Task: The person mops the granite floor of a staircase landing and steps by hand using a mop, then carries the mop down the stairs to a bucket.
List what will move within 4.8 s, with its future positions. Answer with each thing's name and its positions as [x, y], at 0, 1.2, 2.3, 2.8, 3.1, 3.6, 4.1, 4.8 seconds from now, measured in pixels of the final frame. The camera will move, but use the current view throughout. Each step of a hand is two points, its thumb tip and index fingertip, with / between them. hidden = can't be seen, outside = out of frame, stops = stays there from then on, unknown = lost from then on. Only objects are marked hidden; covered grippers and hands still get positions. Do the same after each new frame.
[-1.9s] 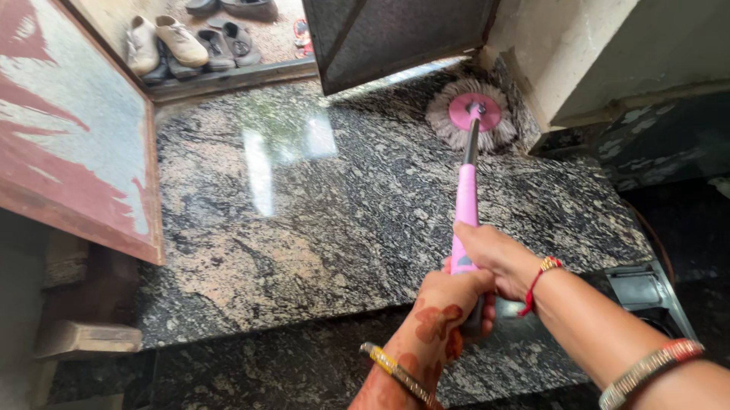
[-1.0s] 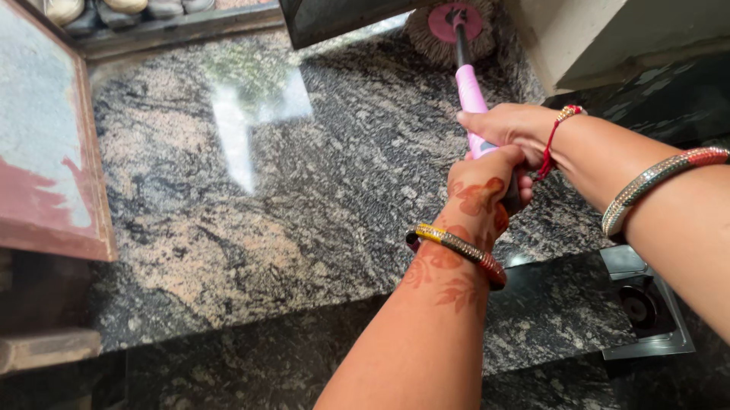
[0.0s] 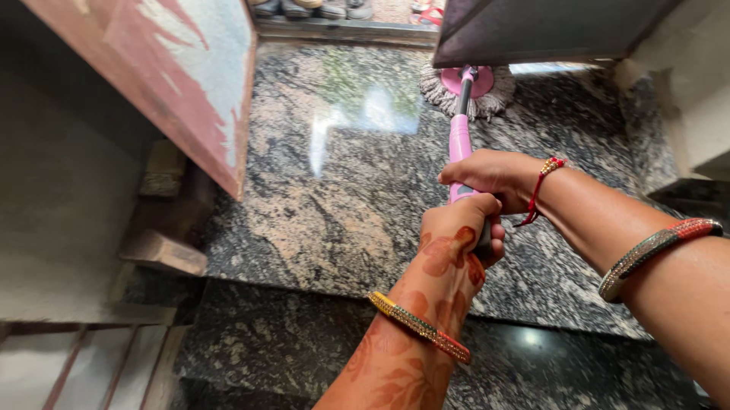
pink spin mop: [460, 130] [229, 101] [242, 108] [242, 106] [245, 140] [246, 109] [221, 111] [226, 256]
left hand: [495, 203]/[494, 212] [288, 139]/[293, 145] [317, 149]/[321, 157] [299, 137]/[307, 149] [321, 178]/[331, 193] [299, 136]/[316, 153] [266, 140]/[280, 151] [315, 313]/[334, 331]
right hand: [442, 178]/[454, 190] [250, 143]/[276, 153] [270, 137]/[276, 142] [279, 133]/[279, 135] [289, 173]/[287, 166] [297, 125]/[292, 153] [239, 169]/[241, 176] [254, 299]/[261, 289]

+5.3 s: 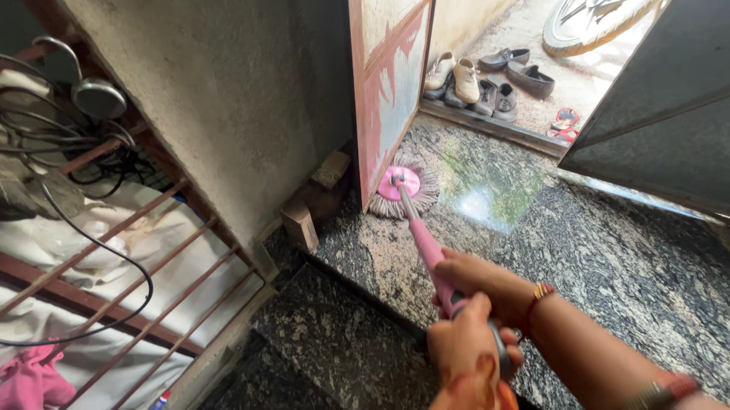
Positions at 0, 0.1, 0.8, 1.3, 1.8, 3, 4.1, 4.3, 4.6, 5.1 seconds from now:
pink spin mop: [422, 237] [424, 231] [402, 239] [335, 251] [298, 230] [298, 88] [325, 75] stops
metal door panel with pink and white front and grey back: [390, 80] [390, 80] [390, 80] [390, 80] [390, 80] [390, 80] [390, 80] outside outside outside
left hand: [480, 294]/[492, 312] [478, 280]/[489, 300] [450, 297]/[423, 292] [330, 257]/[298, 264] [229, 205]/[219, 206] outside/[272, 1] outside outside outside outside
right hand: [438, 276]/[430, 266] [437, 261]/[430, 251] [409, 286]/[399, 264] [308, 249]/[308, 275] [295, 260]/[302, 218] [358, 113]/[345, 88] [386, 81]/[374, 59] [393, 79]/[380, 60] [387, 75]/[375, 65] [386, 53]/[371, 34]

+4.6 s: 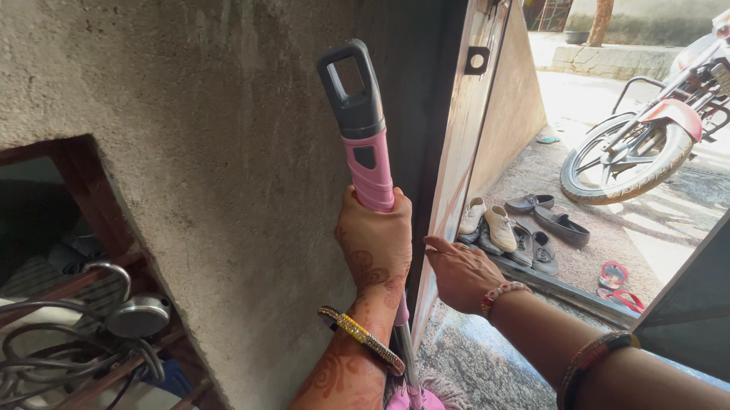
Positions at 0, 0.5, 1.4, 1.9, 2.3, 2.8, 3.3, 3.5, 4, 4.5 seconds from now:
pink spin mop: [400, 310] [397, 310] [407, 367] [373, 391] outside outside outside outside outside outside
metal door panel with pink and white front and grey back: [460, 148] [452, 145] [576, 170] outside stops
left hand: [397, 189]/[383, 193] [398, 191]/[385, 196] [403, 233]/[381, 228] [405, 363]/[366, 342] outside outside outside outside outside outside
right hand: [449, 274]/[431, 255] [447, 251]/[426, 225] [467, 331]/[472, 273] outside/[385, 390] outside outside outside outside outside outside

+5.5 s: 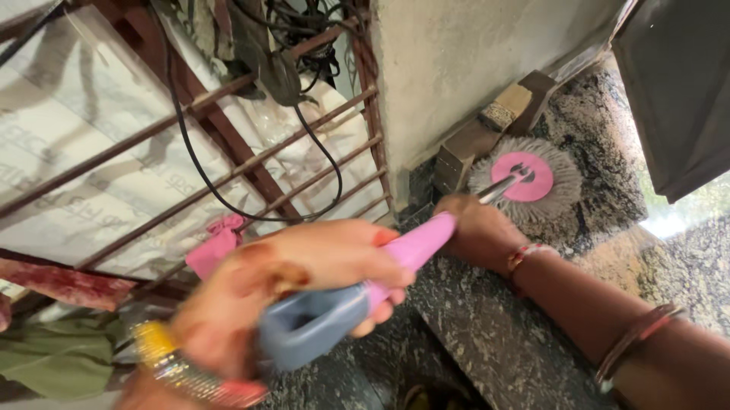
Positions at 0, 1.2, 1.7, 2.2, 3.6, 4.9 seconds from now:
pink spin mop: [436, 230] [421, 223] [421, 224] [411, 175] outside [552, 176]
left hand: [396, 274]/[397, 273] [368, 273]/[369, 245] [375, 281]/[386, 273] [179, 206]/[294, 131] outside [570, 123]/[537, 103]
right hand: [439, 228]/[444, 219] [429, 219]/[433, 219] [424, 232]/[429, 221] [411, 198]/[420, 184] outside [520, 199]/[536, 178]

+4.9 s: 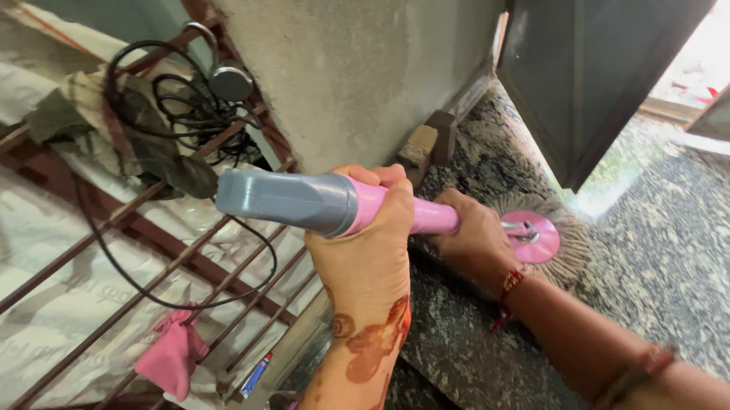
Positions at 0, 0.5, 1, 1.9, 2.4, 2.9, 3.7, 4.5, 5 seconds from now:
pink spin mop: [433, 218] [514, 208] [563, 195] [523, 175] [499, 175] [593, 178] outside [703, 220] [490, 148]
left hand: [403, 186]/[372, 176] [525, 203]/[499, 192] [583, 188]/[552, 176] [539, 140]/[511, 134] [522, 175]/[503, 166] [617, 184]/[597, 168] outside outside/[719, 184] [477, 138]/[461, 141]
right hand: [431, 235]/[441, 213] [502, 216]/[509, 205] [539, 210]/[549, 184] [513, 196]/[516, 170] [489, 197]/[496, 176] [566, 193]/[565, 177] outside [645, 223]/[652, 216] [447, 163]/[442, 127]

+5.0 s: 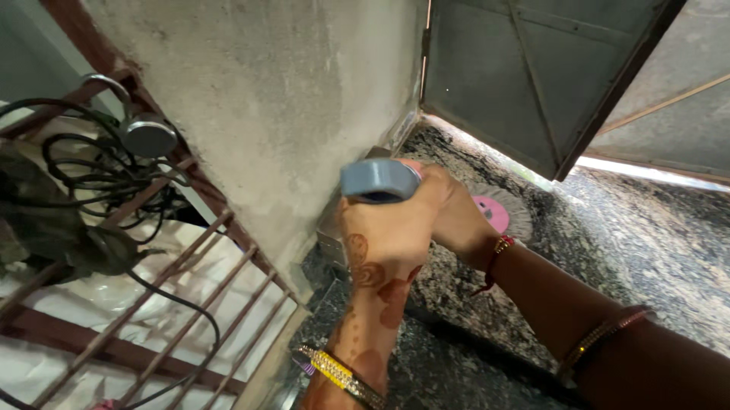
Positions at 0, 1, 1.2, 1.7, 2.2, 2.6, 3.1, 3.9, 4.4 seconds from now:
pink spin mop: [428, 188] [548, 222] [642, 235] outside outside outside outside outside [507, 217]
left hand: [416, 182]/[401, 184] [571, 178]/[564, 173] [702, 186]/[687, 182] outside outside outside outside outside [535, 145]/[513, 145]
right hand: [390, 204]/[381, 169] [520, 247]/[522, 214] [598, 263]/[605, 230] outside outside outside outside [691, 341]/[701, 321] [457, 225]/[459, 210]

